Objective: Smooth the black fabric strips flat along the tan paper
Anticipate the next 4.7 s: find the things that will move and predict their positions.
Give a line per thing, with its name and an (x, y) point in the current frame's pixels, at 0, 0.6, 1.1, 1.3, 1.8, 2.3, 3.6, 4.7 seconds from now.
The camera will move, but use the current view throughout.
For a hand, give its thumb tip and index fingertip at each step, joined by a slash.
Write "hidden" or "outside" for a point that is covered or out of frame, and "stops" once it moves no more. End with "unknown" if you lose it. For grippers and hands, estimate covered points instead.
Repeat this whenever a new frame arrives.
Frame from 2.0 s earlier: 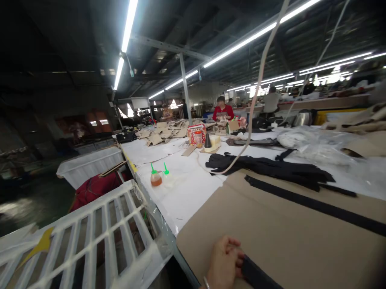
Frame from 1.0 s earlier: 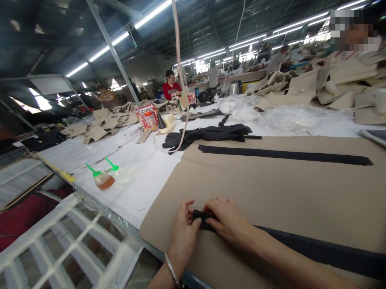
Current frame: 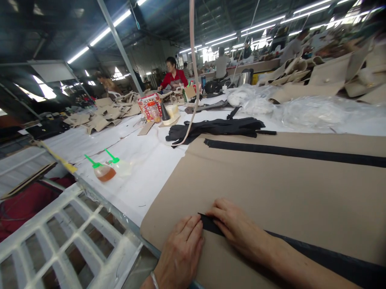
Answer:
black fabric strip: (296, 245) (291, 246) (285, 242) (283, 239) (287, 241) (314, 250) (355, 269) outside
left hand: (199, 237)/(206, 224) (198, 237)/(204, 223) (193, 232)/(202, 222) (193, 232)/(202, 223) (192, 232)/(202, 223) (192, 227)/(207, 221) (205, 228)/(225, 222) (226, 241)/(263, 234)
right hand: (216, 219)/(205, 220) (219, 230)/(209, 226) (219, 228)/(204, 222) (222, 228)/(203, 221) (220, 227)/(201, 216) (223, 226)/(222, 229) (258, 241)/(253, 243) (299, 255)/(305, 266)

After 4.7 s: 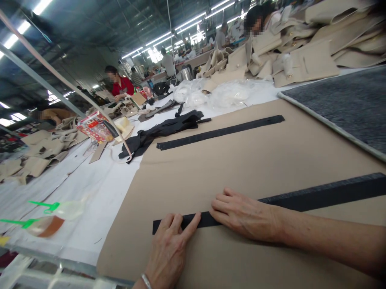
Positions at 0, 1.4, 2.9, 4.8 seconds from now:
black fabric strip: (265, 205) (251, 213) (256, 214) (245, 211)
left hand: (177, 232)/(200, 212) (225, 227)/(243, 207) (248, 216)/(266, 208) (201, 225)/(197, 200)
right hand: (220, 216)/(225, 222) (263, 212)/(264, 214) (335, 206)/(329, 210) (309, 217)/(280, 212)

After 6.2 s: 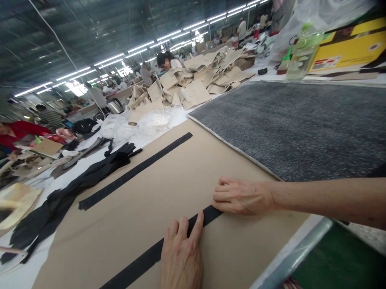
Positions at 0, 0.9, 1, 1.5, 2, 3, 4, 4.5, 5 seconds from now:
black fabric strip: (169, 243) (180, 235) (181, 235) (181, 235) (183, 234) (166, 250) (187, 237) (189, 234) (188, 237)
left hand: (185, 238)/(201, 212) (195, 232)/(211, 205) (196, 231)/(211, 205) (198, 231)/(214, 208) (222, 234)/(228, 217) (192, 253)/(200, 228) (220, 234)/(225, 213) (215, 237)/(229, 216) (254, 232)/(253, 213)
right hand: (222, 207)/(223, 209) (239, 196)/(240, 199) (241, 194)/(242, 198) (244, 189)/(236, 194) (256, 192)/(240, 199) (259, 195)/(245, 200) (255, 199)/(248, 203) (258, 198)/(250, 203) (250, 195)/(253, 201)

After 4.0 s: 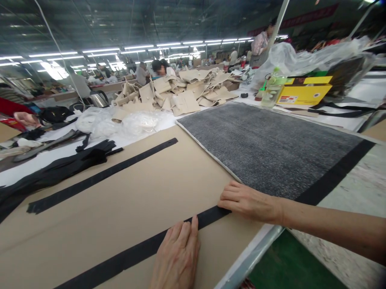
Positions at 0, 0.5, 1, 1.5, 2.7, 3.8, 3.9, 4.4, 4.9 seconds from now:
black fabric strip: (158, 242) (160, 239) (159, 243) (140, 252) (146, 249) (142, 253) (141, 253) (111, 274) (107, 280)
left hand: (191, 238)/(198, 217) (186, 242)/(202, 220) (221, 236)/(223, 218) (226, 243)/(223, 222) (227, 245)/(223, 222) (210, 254)/(217, 239) (188, 253)/(196, 233) outside/(96, 265) (121, 280)/(146, 253)
right hand: (226, 205)/(220, 209) (228, 204)/(221, 209) (222, 201)/(224, 207) (217, 212)/(214, 212) (199, 205)/(205, 209) (207, 217)/(205, 217) (209, 219)/(206, 220) (184, 240)/(181, 243) (169, 245)/(170, 246)

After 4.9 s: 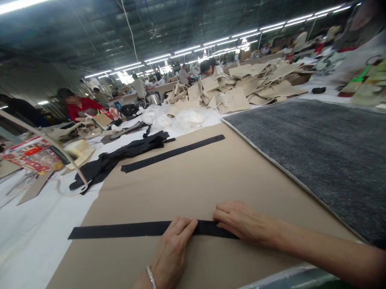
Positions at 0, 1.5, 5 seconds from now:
black fabric strip: (175, 228) (186, 226) (171, 146)
left hand: (186, 232)/(202, 222) (195, 233)/(214, 220) (134, 160)/(133, 157)
right hand: (220, 224)/(221, 226) (244, 227)/(240, 226) (216, 136)/(214, 136)

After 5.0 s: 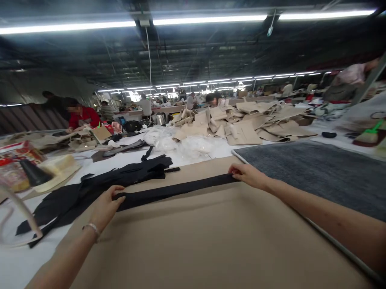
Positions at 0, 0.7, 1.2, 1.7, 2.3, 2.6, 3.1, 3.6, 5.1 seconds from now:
left hand: (124, 195)/(123, 190) (155, 201)/(156, 188) (157, 205)/(156, 191) unknown
right hand: (233, 176)/(230, 175) (224, 181)/(218, 174) (254, 179)/(247, 169) unknown

